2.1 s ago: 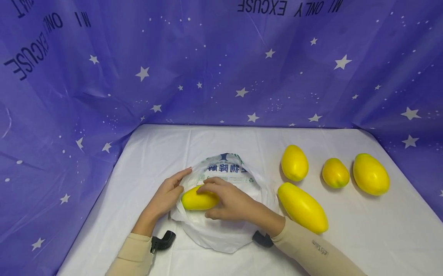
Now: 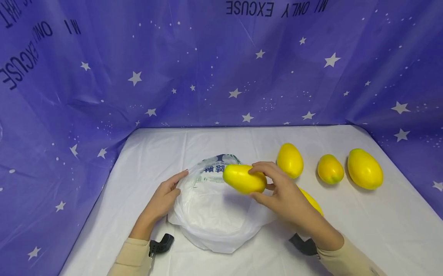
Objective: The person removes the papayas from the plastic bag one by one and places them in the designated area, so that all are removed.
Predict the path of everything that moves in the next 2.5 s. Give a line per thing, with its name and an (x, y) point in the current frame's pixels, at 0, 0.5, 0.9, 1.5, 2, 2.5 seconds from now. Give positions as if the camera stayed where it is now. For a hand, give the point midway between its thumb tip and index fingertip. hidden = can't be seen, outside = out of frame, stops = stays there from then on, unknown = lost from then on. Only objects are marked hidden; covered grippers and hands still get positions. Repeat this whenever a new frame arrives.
yellow papaya: (244, 179) (262, 174) (278, 172) (299, 174) (325, 183) (336, 197)
right hand: (249, 185) (267, 182) (283, 180) (306, 180) (331, 189) (341, 201)

